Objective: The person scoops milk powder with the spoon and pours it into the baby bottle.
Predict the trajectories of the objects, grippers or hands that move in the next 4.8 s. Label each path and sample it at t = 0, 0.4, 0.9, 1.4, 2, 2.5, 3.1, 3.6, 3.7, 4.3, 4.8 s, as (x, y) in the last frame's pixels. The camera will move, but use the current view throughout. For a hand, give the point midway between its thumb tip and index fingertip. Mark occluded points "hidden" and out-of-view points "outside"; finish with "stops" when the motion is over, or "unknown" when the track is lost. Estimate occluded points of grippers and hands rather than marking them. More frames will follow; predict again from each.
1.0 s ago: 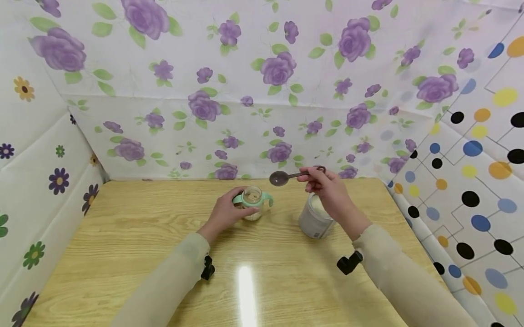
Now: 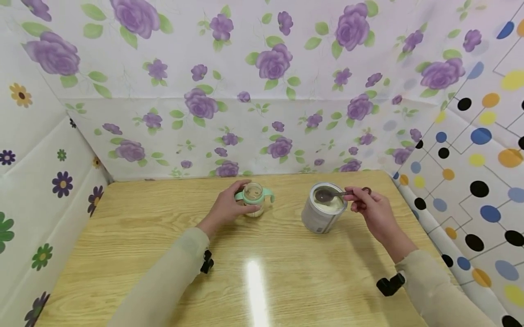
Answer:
left hand: (253, 193) (259, 182) (291, 184) (309, 196) (315, 201) (320, 201) stops
right hand: (345, 189) (345, 191) (345, 192) (346, 193) (347, 193) (345, 194) (339, 191) (330, 194) (329, 195) (338, 193) (349, 194)

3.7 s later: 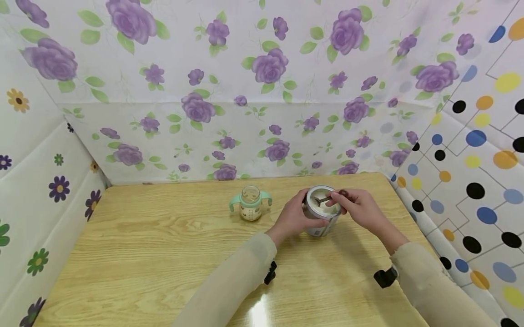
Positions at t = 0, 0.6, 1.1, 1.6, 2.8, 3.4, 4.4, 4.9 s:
brown long-handled spoon: (327, 198) (334, 199) (341, 201) (342, 199) (341, 201) stops
left hand: (317, 203) (317, 204) (317, 204) (317, 204) (317, 205) (316, 205) (297, 190) (263, 187)
right hand: (326, 197) (335, 196) (346, 196) stops

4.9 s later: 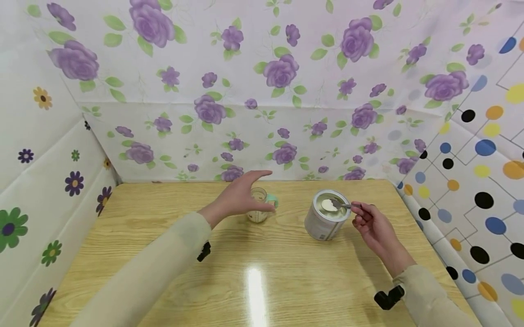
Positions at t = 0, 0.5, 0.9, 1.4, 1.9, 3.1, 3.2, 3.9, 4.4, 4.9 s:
brown long-handled spoon: (345, 206) (344, 206) (345, 205) (346, 205) (347, 192) (280, 180) (279, 182) (273, 185) (270, 186) (268, 189)
left hand: (271, 189) (258, 192) (257, 195) stops
right hand: (353, 201) (353, 201) (353, 202) (354, 201) (355, 187) (288, 172) (287, 174) (277, 176) (270, 178) (268, 183)

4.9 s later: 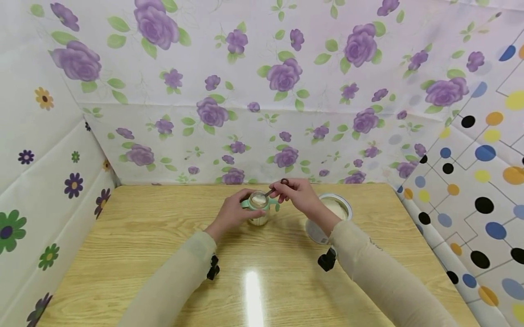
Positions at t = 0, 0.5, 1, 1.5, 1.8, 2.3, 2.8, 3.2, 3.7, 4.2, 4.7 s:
brown long-handled spoon: (270, 193) (267, 200) (267, 200) (268, 200) (269, 197) (270, 192) (274, 188) (277, 183) (294, 179) (337, 184) (349, 201)
right hand: (270, 186) (266, 193) (267, 195) (267, 195) (268, 193) (269, 188) (275, 181) (282, 176) (302, 171) (345, 178) (354, 193)

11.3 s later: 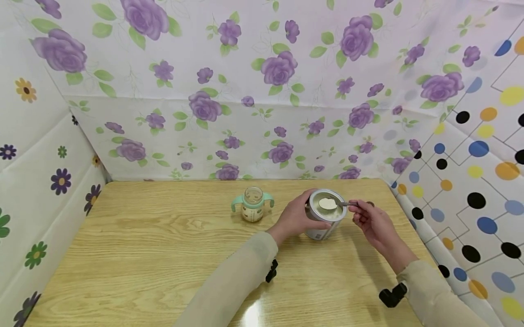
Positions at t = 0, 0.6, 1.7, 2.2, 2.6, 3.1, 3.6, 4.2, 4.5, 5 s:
brown long-handled spoon: (344, 203) (343, 204) (345, 192) (315, 179) (290, 179) (274, 181) (271, 183) (268, 185) stops
left hand: (321, 206) (321, 206) (308, 196) (270, 184) (254, 190) (251, 193) (254, 196) stops
right hand: (350, 200) (348, 199) (353, 188) (326, 175) (298, 172) (281, 175) (276, 177) (273, 177) (271, 177) (267, 178)

